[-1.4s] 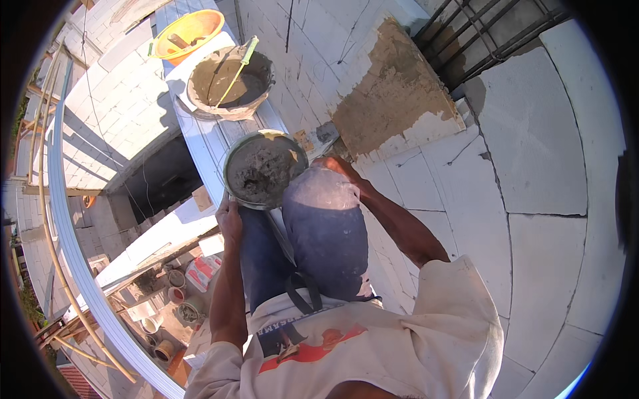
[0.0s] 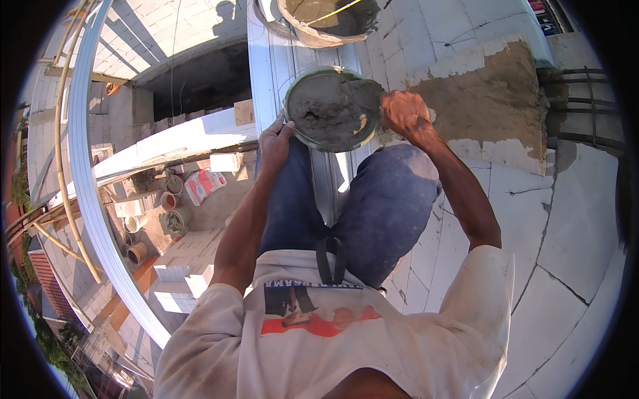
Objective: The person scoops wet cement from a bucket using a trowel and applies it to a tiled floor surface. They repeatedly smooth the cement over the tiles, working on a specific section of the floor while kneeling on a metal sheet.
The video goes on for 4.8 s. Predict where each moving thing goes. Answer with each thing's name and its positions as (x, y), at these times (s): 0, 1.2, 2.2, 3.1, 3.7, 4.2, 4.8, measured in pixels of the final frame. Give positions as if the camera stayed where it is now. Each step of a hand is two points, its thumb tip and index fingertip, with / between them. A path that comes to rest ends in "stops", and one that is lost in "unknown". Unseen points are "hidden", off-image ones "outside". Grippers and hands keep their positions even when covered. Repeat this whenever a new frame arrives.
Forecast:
wooden-handled metal trowel: (375, 98) (357, 120) (550, 117) (359, 126) (346, 122) (387, 112) (552, 144)
right hand: (390, 110)/(392, 110) (369, 133)/(373, 127) (550, 138)/(538, 147) (368, 135)/(375, 131) (354, 133)/(362, 128) (411, 139)/(418, 139) (558, 164)/(541, 174)

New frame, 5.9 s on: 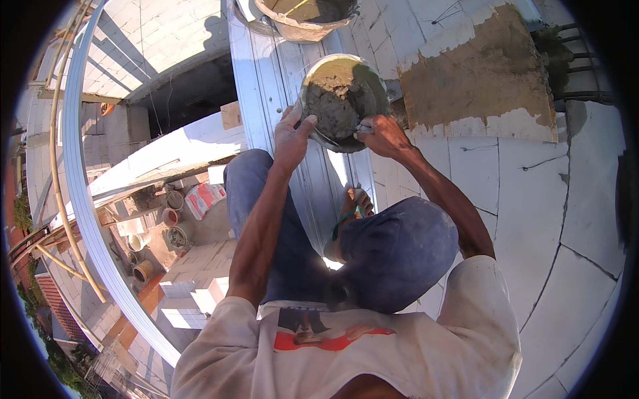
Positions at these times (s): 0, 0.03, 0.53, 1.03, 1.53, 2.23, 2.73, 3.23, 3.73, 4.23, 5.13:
small green cement bucket: (343, 102) (343, 104) (332, 98) (312, 102) (321, 100) (342, 108) (351, 110) (346, 104) (325, 104) (340, 101) (349, 106)
wooden-handled metal trowel: (351, 126) (349, 125) (352, 119) (458, 83) (534, 94) (354, 106) (358, 126) (361, 124) (433, 87) (537, 100) (357, 132)
left hand: (313, 119)/(308, 101) (313, 119)/(308, 101) (296, 113)/(292, 100) (278, 117)/(276, 103) (287, 116)/(284, 102) (315, 122)/(311, 101) (322, 124)/(318, 102) (315, 115)/(310, 97) (296, 110)/(291, 94) (306, 112)/(303, 97) (321, 116)/(316, 97)
right hand: (361, 137)/(364, 130) (359, 137)/(362, 130) (365, 137)/(369, 128) (500, 114)/(489, 128) (532, 120)/(526, 131) (370, 105)/(370, 101) (367, 141)/(374, 131) (369, 145)/(373, 135) (479, 122)/(469, 133) (536, 131)/(530, 141) (364, 150)/(366, 139)

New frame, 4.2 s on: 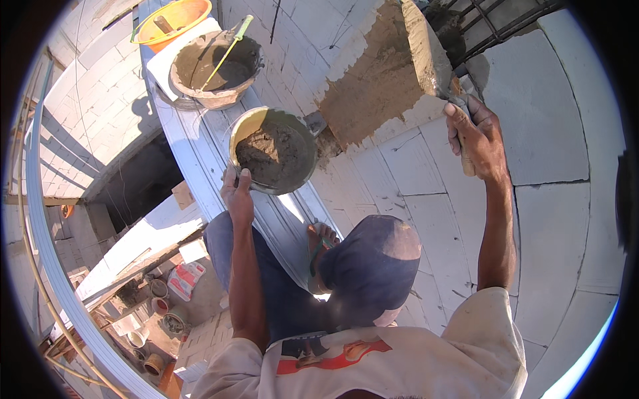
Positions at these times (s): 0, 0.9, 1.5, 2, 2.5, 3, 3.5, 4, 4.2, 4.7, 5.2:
small green cement bucket: (273, 151) (280, 153) (277, 149) (265, 158) (267, 149) (283, 155) (282, 155) (282, 152) (276, 150) (258, 162) (259, 154)
wooden-handled metal trowel: (437, 78) (297, 173) (293, 169) (307, 142) (491, 76) (325, 135) (306, 174) (298, 176) (294, 173) (296, 141) (510, 78)
left hand: (247, 171)/(240, 158) (260, 171)/(251, 155) (253, 168)/(245, 153) (236, 171)/(229, 158) (239, 169)/(232, 156) (263, 174)/(250, 155) (260, 174)/(248, 155) (260, 174)/(248, 156) (252, 172)/(241, 154) (227, 176)/(222, 166) (225, 175)/(223, 166)
right hand: (445, 106)/(445, 116) (307, 186)/(307, 176) (305, 183)/(306, 172) (336, 166)/(341, 159) (504, 96)/(490, 110) (347, 148)/(348, 145) (322, 179)/(317, 172) (312, 190)/(310, 181) (306, 187)/(305, 177) (324, 164)/(330, 153) (520, 97)/(505, 112)

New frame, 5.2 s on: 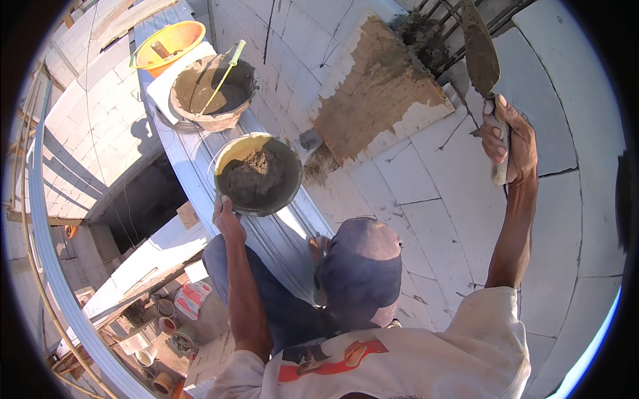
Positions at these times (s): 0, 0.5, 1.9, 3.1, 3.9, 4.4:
small green cement bucket: (257, 175) (272, 172) (255, 181) (282, 182) (285, 179) (270, 173)
wooden-handled metal trowel: (485, 78) (315, 158) (284, 169) (297, 169) (297, 205) (284, 196)
left hand: (225, 197)/(222, 189) (251, 194)/(241, 181) (227, 197)/(223, 187) (264, 201)/(257, 183) (265, 200)/(254, 180) (249, 194)/(239, 179)
right hand: (497, 94)/(483, 112) (337, 172)/(338, 165) (314, 185)/(316, 176) (310, 165)/(307, 159) (308, 210)/(307, 206) (295, 207)/(297, 202)

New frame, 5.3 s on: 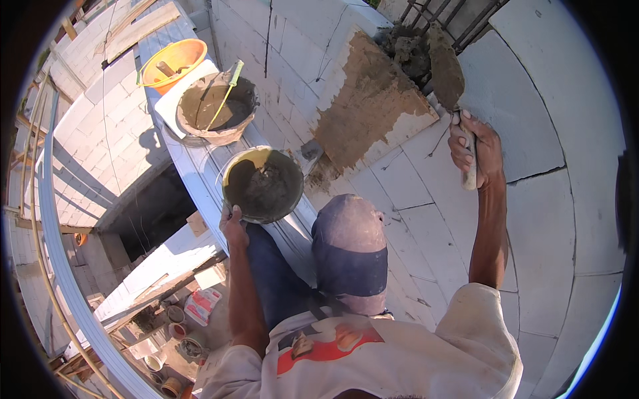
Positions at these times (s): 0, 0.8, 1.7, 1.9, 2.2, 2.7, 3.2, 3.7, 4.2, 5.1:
small green cement bucket: (262, 185) (298, 183) (286, 179) (269, 183) (268, 190) (268, 186) (276, 180) (298, 181) (302, 189) (276, 180)
wooden-handled metal trowel: (450, 95) (321, 182) (295, 205) (290, 195) (287, 164) (422, 89) (334, 186) (318, 190) (327, 187) (291, 198)
left hand: (236, 207)/(231, 196) (275, 189)/(270, 172) (261, 189)/(256, 176) (239, 201)/(237, 191) (237, 208)/(235, 198) (239, 206)/(236, 196) (251, 193)/(248, 181) (277, 189)/(272, 173) (284, 201)/(279, 186) (250, 194)/(245, 182)
right hand: (462, 113)/(453, 124) (337, 187)/(337, 184) (303, 215)/(304, 208) (302, 207)/(300, 196) (309, 177)/(306, 167) (444, 107)/(438, 123) (353, 208)/(354, 202) (328, 196)/(328, 190) (346, 198)/(344, 194) (306, 210)/(304, 200)

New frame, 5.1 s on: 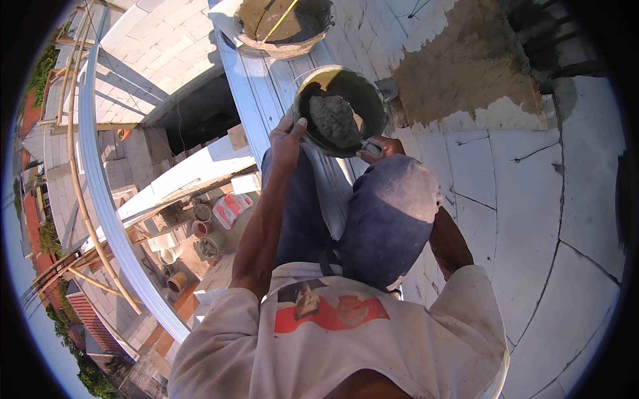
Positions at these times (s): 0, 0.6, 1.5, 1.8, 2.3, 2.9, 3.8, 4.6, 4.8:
small green cement bucket: (339, 111) (322, 112) (354, 116) (360, 122) (358, 123) (367, 133) (347, 116) (324, 113) (320, 114)
wooden-handled metal trowel: (349, 136) (458, 71) (376, 119) (370, 121) (372, 123) (385, 143) (347, 144) (556, 103) (523, 117)
left hand: (305, 118)/(303, 104) (284, 126)/(284, 115) (325, 116)/(324, 98) (329, 122)/(332, 102) (327, 125)/(329, 105) (339, 142)/(338, 117) (309, 127)/(308, 112) (285, 129)/(286, 117) (283, 130)/(284, 118)
right hand: (362, 154)/(363, 143) (511, 116)/(492, 125) (390, 134)/(391, 121) (383, 141)/(380, 127) (392, 139)/(387, 131) (401, 168)/(403, 160) (356, 161)/(357, 151) (563, 146)/(547, 154) (526, 168)/(517, 177)

